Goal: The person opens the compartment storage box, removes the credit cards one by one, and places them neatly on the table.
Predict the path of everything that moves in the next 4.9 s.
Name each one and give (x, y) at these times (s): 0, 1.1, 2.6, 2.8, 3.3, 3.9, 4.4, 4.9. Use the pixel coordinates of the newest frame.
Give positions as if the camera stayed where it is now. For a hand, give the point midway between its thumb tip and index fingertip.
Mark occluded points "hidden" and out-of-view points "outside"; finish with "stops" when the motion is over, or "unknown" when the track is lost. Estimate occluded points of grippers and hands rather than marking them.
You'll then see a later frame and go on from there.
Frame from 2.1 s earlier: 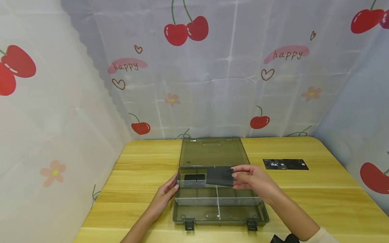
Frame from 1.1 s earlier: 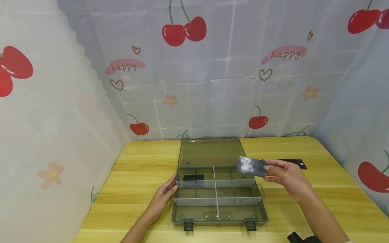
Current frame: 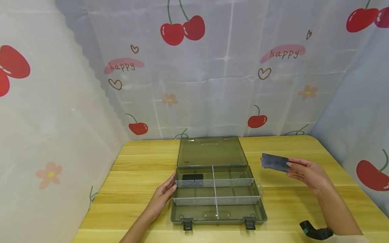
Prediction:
black credit card: (275, 163) (279, 168) (280, 174) stops
right hand: (288, 163) (290, 166) (292, 171) (292, 171) (292, 170) (292, 170) (293, 169) (296, 159)

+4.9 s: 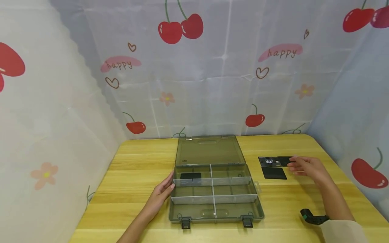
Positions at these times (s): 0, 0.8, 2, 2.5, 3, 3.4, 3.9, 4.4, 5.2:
right hand: (293, 158) (282, 177) (283, 175) (270, 165) (249, 162) (232, 161) (219, 162) (206, 162) (200, 165)

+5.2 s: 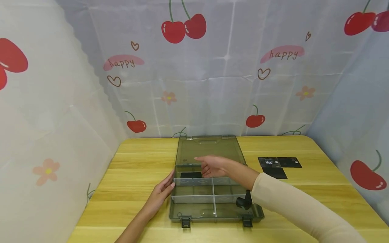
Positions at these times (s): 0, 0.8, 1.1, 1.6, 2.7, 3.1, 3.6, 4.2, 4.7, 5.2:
black credit card: (191, 177) (189, 177) (186, 176) (186, 175) (185, 174) (185, 173) (185, 173) (189, 170) (196, 168) (203, 166)
right hand: (201, 164) (200, 165) (200, 165) (200, 165) (194, 168) (192, 169) (192, 169) (196, 165) (205, 163) (213, 161)

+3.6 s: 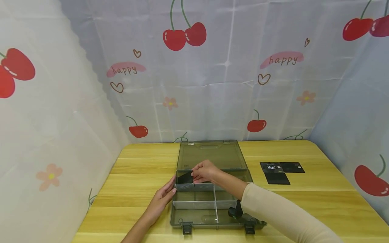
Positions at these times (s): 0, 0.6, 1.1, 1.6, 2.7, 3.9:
black credit card: (187, 178) (190, 175) (197, 173) (204, 170) (226, 169) (261, 158)
right hand: (193, 173) (197, 170) (206, 168) (215, 165) (238, 163) (272, 155)

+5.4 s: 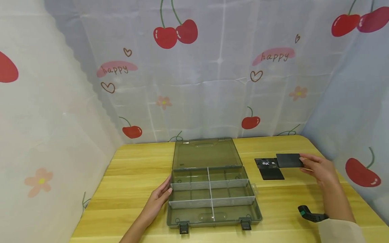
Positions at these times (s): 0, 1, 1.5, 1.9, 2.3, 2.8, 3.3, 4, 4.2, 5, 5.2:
black credit card: (289, 161) (298, 170) (297, 171) (296, 172) (295, 173) (295, 173) (294, 172) (293, 173) (290, 175) stops
right hand: (299, 156) (309, 167) unknown

